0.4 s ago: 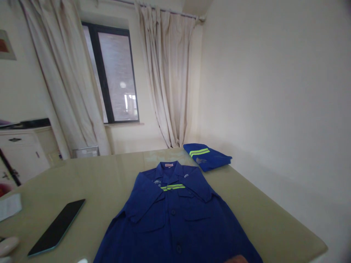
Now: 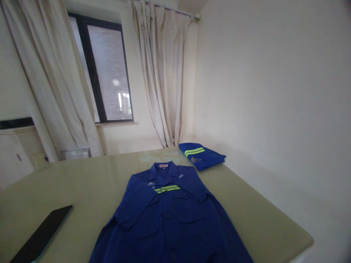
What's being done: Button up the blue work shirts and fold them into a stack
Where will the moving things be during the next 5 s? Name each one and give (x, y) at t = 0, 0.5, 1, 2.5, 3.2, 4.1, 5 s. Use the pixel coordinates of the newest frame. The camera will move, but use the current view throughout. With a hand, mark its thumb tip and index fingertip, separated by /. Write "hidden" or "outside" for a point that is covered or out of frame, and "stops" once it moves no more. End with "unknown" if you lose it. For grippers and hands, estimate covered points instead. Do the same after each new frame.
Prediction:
blue short-sleeved work shirt with reflective stripes: (167, 215) (165, 214) (162, 212) (174, 204) (173, 200) (206, 138) (202, 154)

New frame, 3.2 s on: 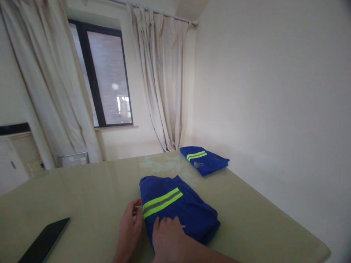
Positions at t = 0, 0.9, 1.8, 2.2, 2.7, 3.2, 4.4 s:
blue short-sleeved work shirt with reflective stripes: (177, 208) (208, 141) (205, 158) (205, 158) (207, 158) (199, 159) (165, 202)
left hand: (142, 206)/(142, 202) (147, 207)/(146, 202) (159, 218)/(147, 235) (155, 204)/(155, 202) (160, 203)/(157, 192) (157, 199)/(154, 190) (129, 198)/(137, 198)
right hand: (153, 237)/(156, 220) (205, 128)/(203, 124) (177, 196)/(179, 201) (177, 196)/(179, 200) (192, 174)/(192, 165) (188, 163)/(184, 159) (187, 188)/(187, 185)

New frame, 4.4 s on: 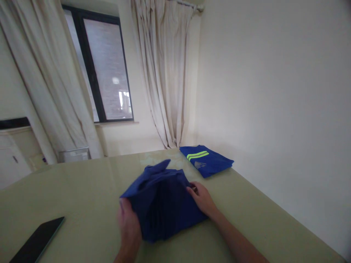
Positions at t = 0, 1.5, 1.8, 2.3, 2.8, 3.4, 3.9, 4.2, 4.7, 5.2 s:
blue short-sleeved work shirt with reflective stripes: (163, 203) (172, 225) (169, 229) (153, 213) (162, 219) (157, 204) (156, 193) (156, 193) (154, 192) (153, 194)
left hand: (126, 198)/(135, 197) (103, 219)/(114, 224) (150, 256)/(152, 229) (144, 201)/(142, 191) (123, 254)/outside (145, 208)/(140, 192) (150, 203)/(153, 199) (156, 218)/(159, 223) (160, 218)/(160, 225) (160, 210)/(159, 218)
right hand: (188, 188)/(188, 184) (220, 190)/(215, 192) (196, 222)/(191, 219) (188, 177)/(179, 174) (208, 214)/(202, 209) (175, 185)/(173, 177) (168, 205)/(168, 194) (165, 236)/(168, 227) (161, 224)/(163, 225) (160, 219)/(163, 223)

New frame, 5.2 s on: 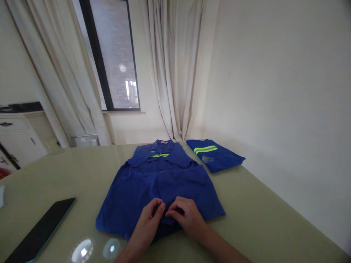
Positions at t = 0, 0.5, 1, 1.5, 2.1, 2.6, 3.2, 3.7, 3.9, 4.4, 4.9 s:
blue short-sleeved work shirt with reflective stripes: (160, 186) (161, 186) (163, 190) (164, 190) (164, 191) (164, 192) (166, 197) (166, 196) (167, 198) (166, 203) (166, 202)
left hand: (166, 201)/(165, 208) (168, 206)/(166, 211) (173, 230)/(173, 239) (168, 201)/(166, 203) (167, 202)/(162, 211) (169, 201)/(169, 209) (170, 217)/(170, 228) (166, 195)/(166, 200) (165, 195)/(168, 197) (167, 220)/(168, 226) (163, 187)/(165, 189)
right hand: (167, 210)/(168, 214) (168, 214)/(171, 217) (171, 210)/(168, 204) (169, 205)/(167, 207) (167, 210)/(168, 212) (167, 206)/(169, 210) (169, 206)/(166, 202) (167, 200)/(168, 204) (168, 196)/(171, 200) (171, 198)/(170, 193) (167, 193)/(166, 195)

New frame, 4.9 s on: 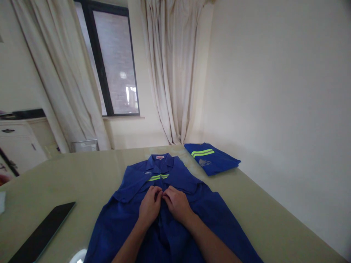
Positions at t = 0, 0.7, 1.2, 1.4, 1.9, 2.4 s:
left hand: (161, 190)/(163, 192) (159, 200)/(163, 198) (126, 191)/(128, 189) (111, 184)/(110, 177) (157, 185)/(159, 184) (159, 180)/(162, 181)
right hand: (165, 195)/(164, 198) (180, 186)/(181, 177) (170, 195)/(164, 190) (169, 191)/(165, 188) (162, 188)/(161, 187) (162, 182)/(162, 184)

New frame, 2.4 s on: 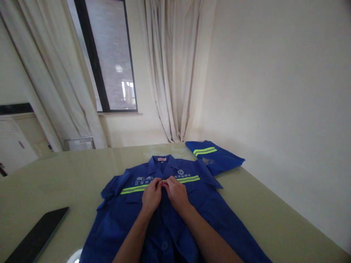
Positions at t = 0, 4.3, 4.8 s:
blue short-sleeved work shirt with reflective stripes: (163, 206) (85, 219) (85, 219)
bright blue work shirt with reflective stripes: (214, 157) (150, 191) (183, 200)
right hand: (164, 183)/(164, 185) (193, 202)/(190, 186) (220, 180)/(224, 177)

